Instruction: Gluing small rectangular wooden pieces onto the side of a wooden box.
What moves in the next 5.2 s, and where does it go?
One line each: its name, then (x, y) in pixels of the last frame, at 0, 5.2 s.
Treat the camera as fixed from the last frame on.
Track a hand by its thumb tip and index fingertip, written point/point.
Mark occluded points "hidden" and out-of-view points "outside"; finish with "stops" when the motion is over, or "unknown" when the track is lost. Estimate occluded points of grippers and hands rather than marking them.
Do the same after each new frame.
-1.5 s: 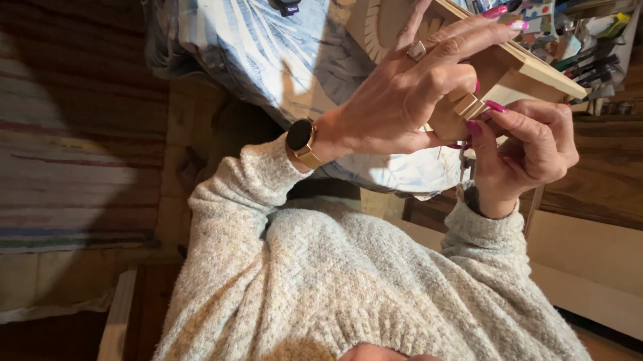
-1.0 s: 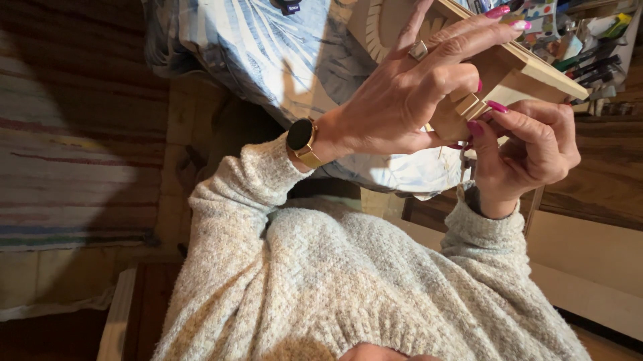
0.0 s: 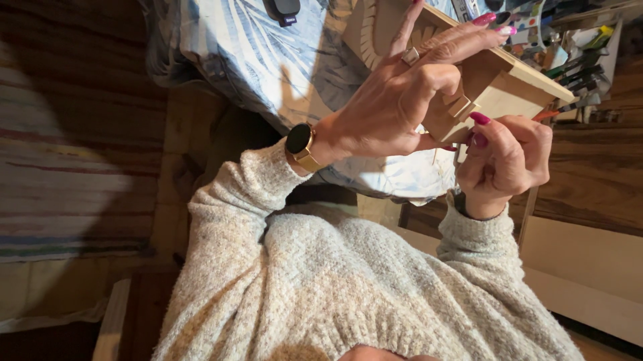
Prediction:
right hand: (484, 128)/(483, 118) (410, 114)/(418, 81)

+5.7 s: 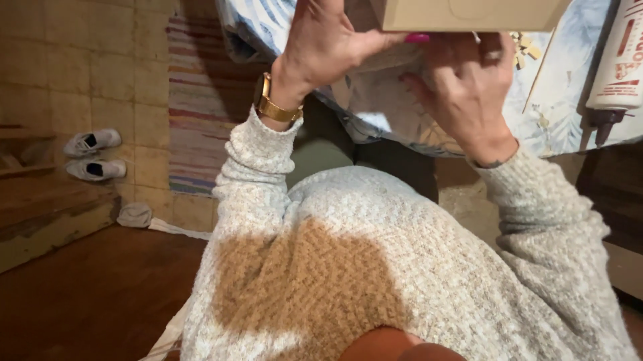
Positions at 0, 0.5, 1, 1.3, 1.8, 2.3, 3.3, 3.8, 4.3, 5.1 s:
wooden box with windowed lid: (462, 12) (454, 16) (446, 21) (378, 6) stops
white glue bottle: (621, 68) (621, 68) (621, 68) (621, 68) (621, 68) (621, 68) (625, 17) hidden hidden (540, 86)
small rectangular wooden piece: hidden hidden hidden hidden hidden hidden (418, 128) (406, 136) (394, 98) (374, 82)
crumpled gray cloth: (392, 58) (396, 72) (396, 76) (354, 58) stops
right hand: (407, 83)/(427, 40) (427, 87)/(451, 65) (422, 90)/(451, 73) (462, 91)/(485, 77) (517, 85)/(525, 69) (506, 83)/(519, 77) (601, 28)/(606, 31) unknown

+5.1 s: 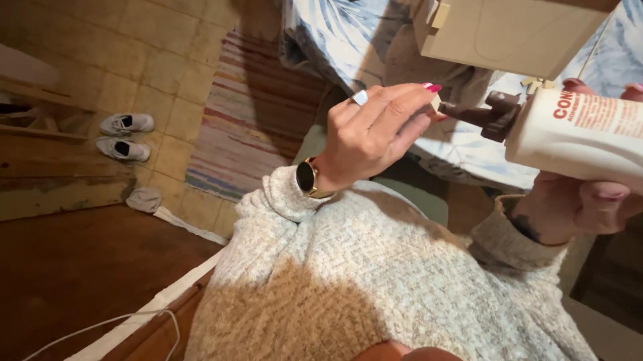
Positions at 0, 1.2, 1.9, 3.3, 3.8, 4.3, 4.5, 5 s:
white glue bottle: (581, 135) (575, 138) (577, 140) hidden outside stops
small rectangular wooden piece: (436, 102) (437, 108) (438, 108) (450, 151) hidden hidden hidden hidden
left hand: (433, 116)/(430, 91) (434, 118)/(432, 100) (437, 119)/(432, 100) (440, 154)/(450, 145) (443, 141)/(461, 141) (449, 145)/(463, 140) (449, 147)/(463, 141) (454, 154)/(467, 151)
right hand: (619, 186)/(636, 115) (605, 177)/(634, 127) (603, 176)/(637, 134) unknown

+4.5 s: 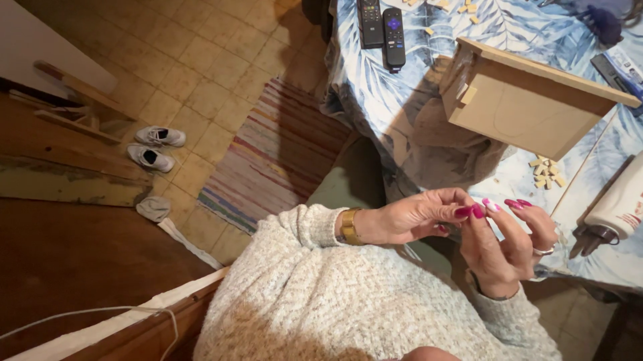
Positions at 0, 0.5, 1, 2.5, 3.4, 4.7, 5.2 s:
wooden box with windowed lid: (528, 100) (528, 100) (528, 100) (528, 100) (562, 132) (570, 133) (573, 136)
small rectangular wooden piece: hidden hidden (469, 216) (561, 186) (506, 147) (513, 148) (515, 150)
left hand: (457, 208)/(470, 206) (461, 215)/(472, 215) (452, 213)/(475, 207) (435, 163)/(438, 134) (464, 159)/(489, 96) (467, 162)/(495, 85) (470, 164)/(500, 86)
right hand: (466, 215)/(469, 214) (463, 224)/(475, 223) (468, 217)/(486, 213) (546, 191)/(584, 179) (500, 159)/(522, 139) (517, 155)/(534, 139) (519, 158)/(537, 142)

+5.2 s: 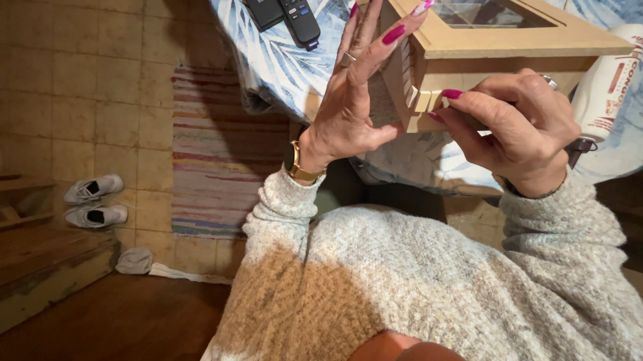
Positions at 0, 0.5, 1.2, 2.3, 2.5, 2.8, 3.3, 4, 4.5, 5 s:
wooden box with windowed lid: (496, 55) (496, 57) (496, 59) (497, 61) (497, 61) (496, 61) (498, 64) (500, 65) (502, 66) (505, 67)
small rectangular wooden piece: (438, 102) (438, 103) (438, 104) (437, 103) (437, 103) (437, 104) (439, 106) (441, 109) (442, 110) (366, 55)
left hand: (402, 117)/(397, 35) (404, 118)/(394, 38) (405, 119)/(391, 41) (405, 119)/(391, 42) (403, 120)/(392, 43) (404, 122)/(393, 43) (399, 121)/(396, 43) (401, 123)/(398, 40) (402, 124)/(400, 40) (405, 123)/(389, 51)
right hand: (445, 108)/(456, 92) (445, 109)/(457, 94) (445, 110)/(457, 96) (443, 126)/(444, 109) (443, 125)/(443, 109) (445, 128)/(443, 110) (448, 128)/(457, 108) (441, 121)/(463, 99) (442, 123)/(464, 100) (464, 127)/(461, 110)

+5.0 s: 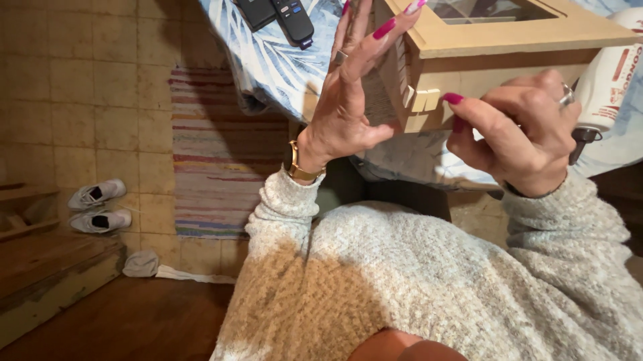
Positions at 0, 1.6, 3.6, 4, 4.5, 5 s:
wooden box with windowed lid: (497, 55) (417, 65) stops
white glue bottle: (609, 78) (609, 78) (591, 135) (573, 150) (555, 135) (552, 136)
left hand: (400, 116)/(378, 43) (369, 158)/(360, 140) (434, 150)/(427, 129) (430, 138)/(421, 121) stops

